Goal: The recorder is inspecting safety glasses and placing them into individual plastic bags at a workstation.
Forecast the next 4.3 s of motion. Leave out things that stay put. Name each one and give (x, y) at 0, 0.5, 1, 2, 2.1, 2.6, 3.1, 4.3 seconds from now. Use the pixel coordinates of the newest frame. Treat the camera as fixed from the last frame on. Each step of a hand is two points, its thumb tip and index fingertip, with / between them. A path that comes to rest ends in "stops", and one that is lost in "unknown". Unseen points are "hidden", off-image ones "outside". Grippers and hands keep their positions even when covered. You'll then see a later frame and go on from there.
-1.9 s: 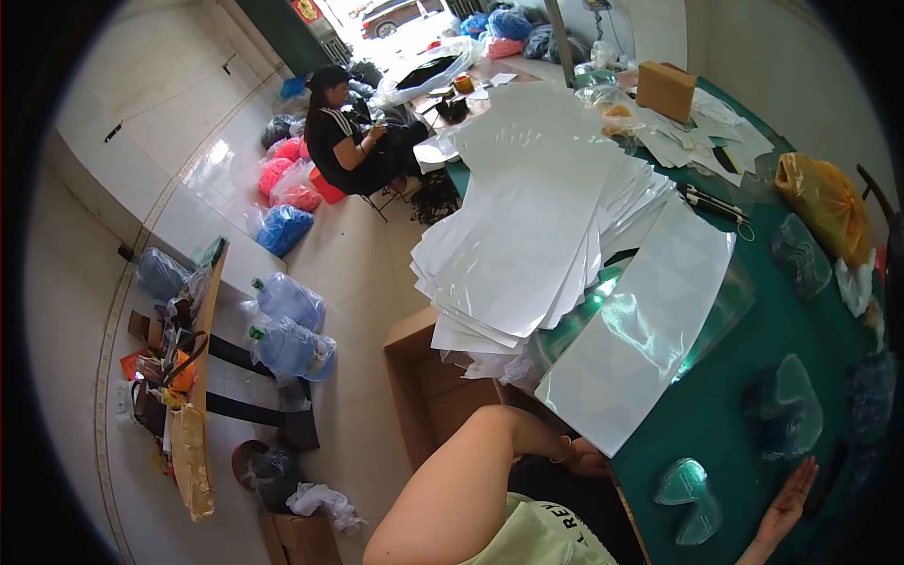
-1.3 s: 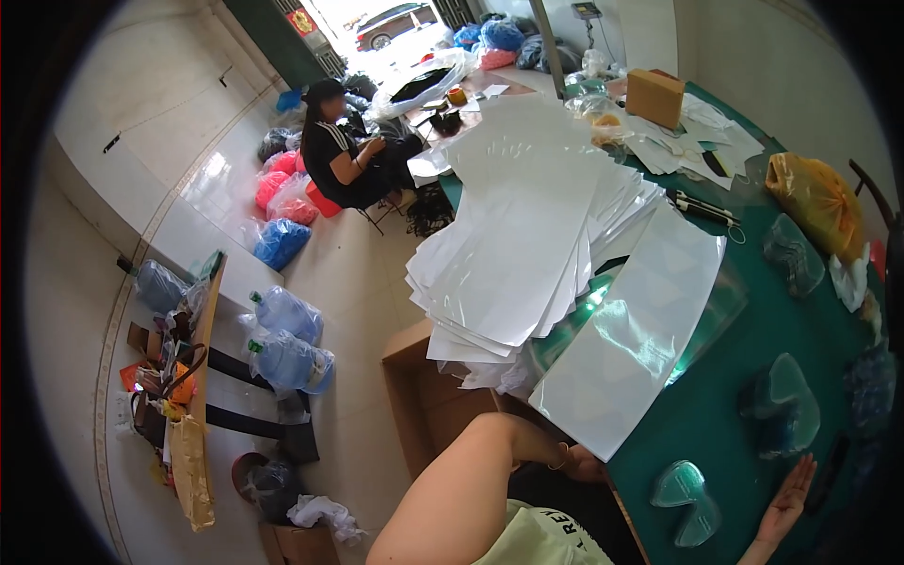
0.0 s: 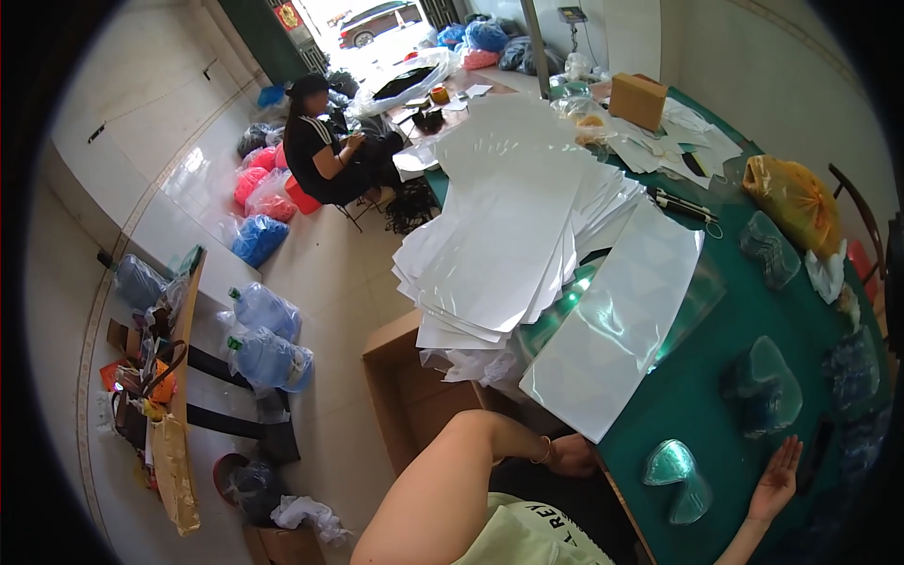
long glossy white backing sheets: (619, 318) (619, 318) (619, 318) (619, 315) (621, 316) (639, 310) (690, 207) (615, 325)
left hand: (598, 469)/(600, 466) (569, 472)/(575, 470) (535, 465)/(549, 455) (541, 378)/(535, 391) (542, 382)/(534, 398) (575, 371)/(566, 370) (610, 357)/(572, 247) (575, 367)/(578, 362)
right hand: (786, 466)/(799, 439) (786, 471)/(801, 444) (777, 497)/(771, 478) (613, 387)/(593, 369) (606, 382)/(583, 364) (604, 336)/(600, 339) (804, 102)/(789, 88) (668, 282)/(692, 254)

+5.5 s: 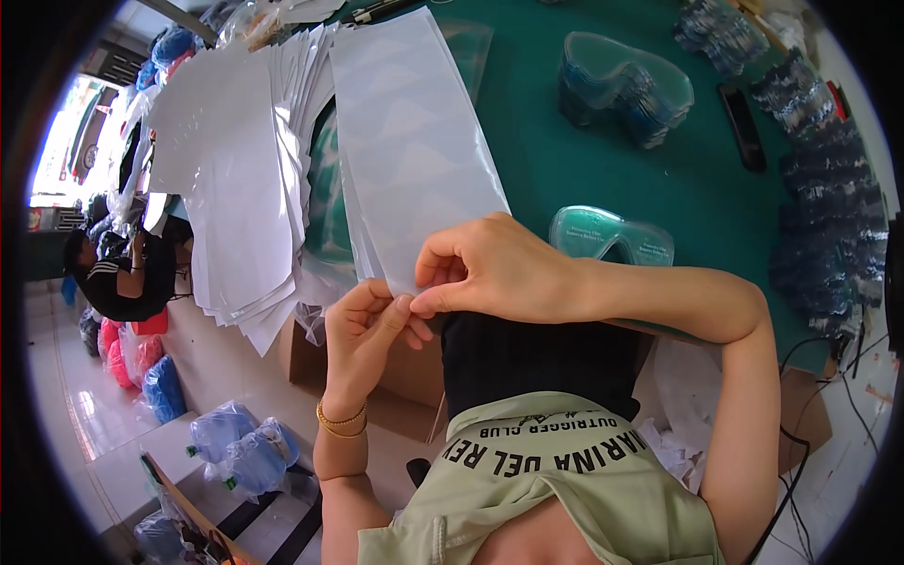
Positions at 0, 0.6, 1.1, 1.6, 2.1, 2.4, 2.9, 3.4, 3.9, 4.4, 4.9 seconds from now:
left hand: (406, 297)/(414, 300) (423, 292)/(429, 294) (419, 295)/(426, 292) (416, 295)/(422, 291) (363, 281)/(387, 305) (358, 268)/(388, 293) (382, 274)/(392, 283) (398, 279)/(409, 278) (396, 279)/(407, 278) (399, 276)/(409, 274) (385, 276)/(394, 275)
right hand: (428, 307)/(443, 288) (425, 291)/(440, 280) (418, 272)/(436, 277) (417, 273)/(426, 274) (437, 281)/(437, 271) (456, 298)/(444, 283) (460, 300)/(451, 290) (400, 270)/(419, 277) (406, 268)/(417, 272) (405, 271)/(422, 274) (416, 252)/(420, 259)

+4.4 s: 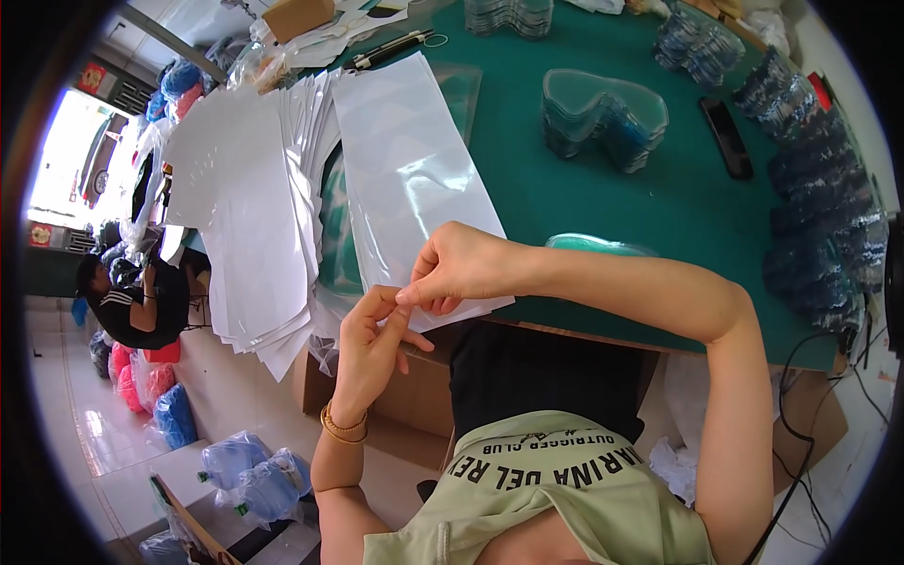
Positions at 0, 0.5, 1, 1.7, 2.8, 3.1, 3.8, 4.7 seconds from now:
clear printed protective film: hidden (425, 280) (579, 192) (609, 230) (616, 253) (615, 245) (558, 350) (541, 353)
clear goggle lens: (607, 86) (607, 86) (607, 86) (607, 86) (607, 86) (607, 86) (608, 91) (610, 248)
left hand: (405, 305)/(414, 303) (392, 306)/(401, 305) (368, 316)/(374, 318) (585, 210)/(600, 165) (551, 240)/(561, 234) (544, 225)/(552, 220) (500, 338)/(505, 352) (490, 349)/(500, 362)
right hand: (410, 300)/(426, 303) (419, 282)/(423, 289) (650, 137)/(647, 156) (638, 264)/(590, 191) (662, 256)/(651, 251) (663, 236)/(656, 239) (646, 105)/(643, 79) (631, 259)/(631, 234)

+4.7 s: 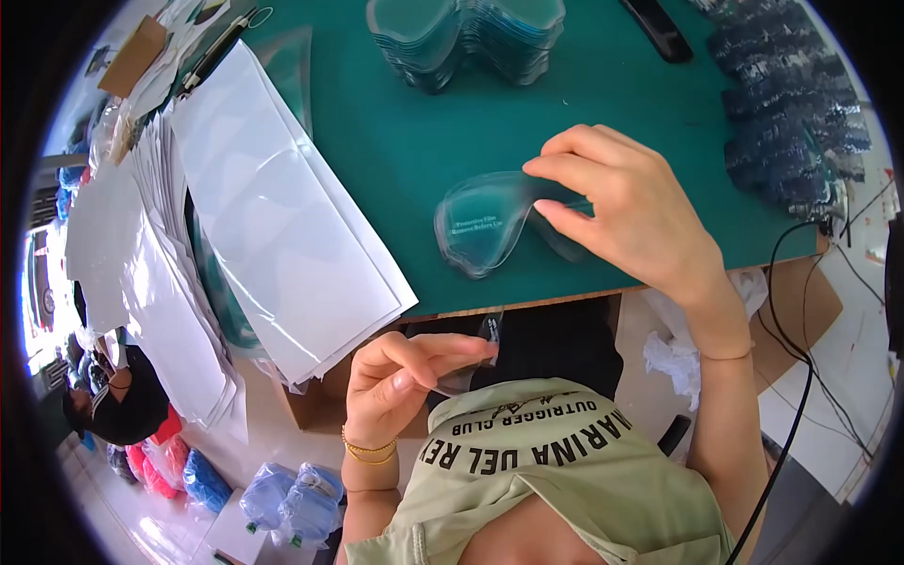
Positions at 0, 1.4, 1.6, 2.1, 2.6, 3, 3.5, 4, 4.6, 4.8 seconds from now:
clear printed protective film: (469, 360) (527, 228) (524, 207) (518, 206) stops
left hand: (406, 378)/(424, 385) (446, 238)/(456, 225) (458, 212)/(462, 200) (454, 210)/(445, 186) (457, 213)/(445, 185) (458, 213)/(444, 181) (462, 217)/(448, 182) (438, 243)/(407, 191) (497, 254)/(501, 211) (515, 254)/(512, 204)
right hand: (557, 202)/(549, 170) (599, 203)/(587, 208) (589, 188)/(583, 188) (575, 193)/(572, 187) (579, 192)/(574, 191) (576, 194)/(573, 192) (574, 195)/(572, 193) (575, 197)/(570, 191) (576, 196)/(569, 192) (580, 191)/(570, 191)

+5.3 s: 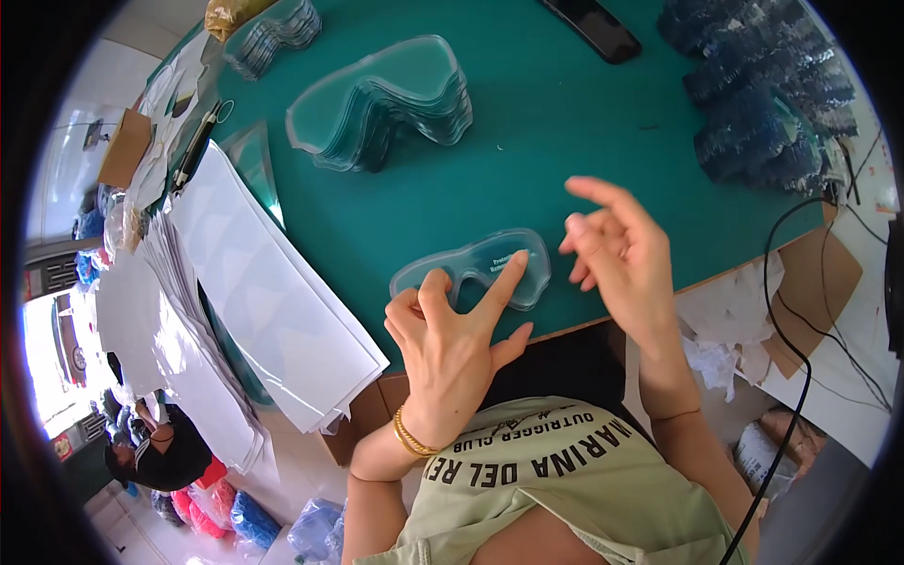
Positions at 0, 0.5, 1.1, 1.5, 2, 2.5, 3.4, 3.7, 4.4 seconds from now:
long glossy white backing sheets: (264, 287) (264, 287) (264, 287) (264, 287) (275, 296) (270, 298) (269, 319) (272, 318) (267, 303)
clear goggle lens: (370, 73) (370, 73) (368, 84) (346, 73) (450, 237) (460, 254) stops
left hand: (515, 329)/(521, 268) (474, 334)/(424, 276) (325, 417)/(314, 405) (289, 419)/(299, 426) (302, 407)/(309, 413) (285, 415)/(304, 417) (289, 411)/(341, 427) (328, 406)/(337, 416) (323, 394)/(326, 398)
right hand: (580, 221)/(575, 188) (510, 345)/(514, 245) (387, 81)/(376, 56) (374, 75)/(365, 45) (486, 247)/(468, 213) (370, 394)/(324, 373) (398, 410)/(360, 410) (356, 421)/(348, 402) (311, 385)/(320, 372)

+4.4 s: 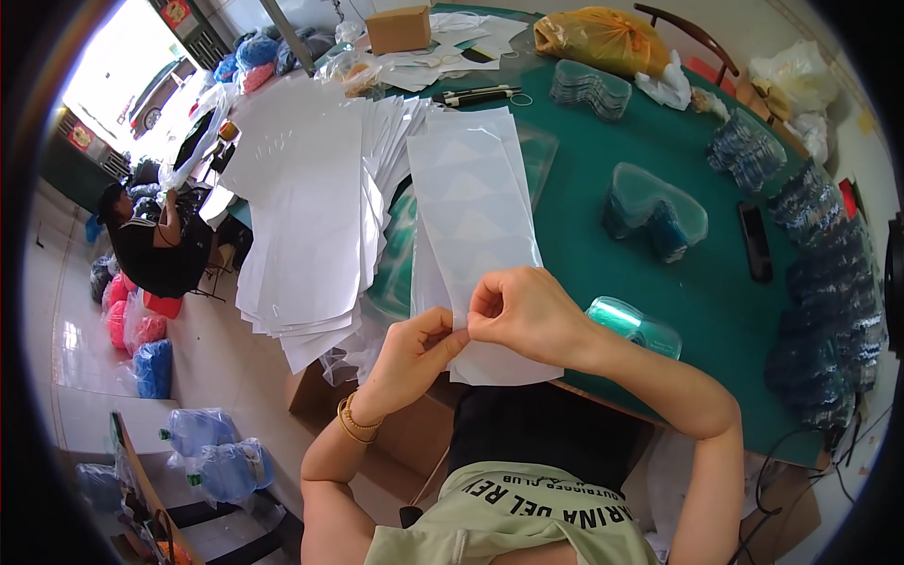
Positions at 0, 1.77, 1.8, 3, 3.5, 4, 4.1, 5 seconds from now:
clear printed protective film: (497, 346) (627, 341) (628, 344) (643, 331) (621, 364) (617, 365) stops
left hand: (467, 335)/(457, 341) (555, 316)/(581, 324) (554, 318)/(583, 324) (599, 313)/(602, 310) (578, 356)/(586, 349) (577, 356)/(584, 351) (578, 356)/(584, 351) (575, 363)/(585, 361)
right hand: (480, 319)/(489, 318) (641, 336)/(658, 270) (637, 338)/(649, 274) (681, 336)/(676, 336) (655, 381)/(657, 379) (646, 384)/(648, 380) (646, 383)/(649, 380) (655, 387)/(657, 383)

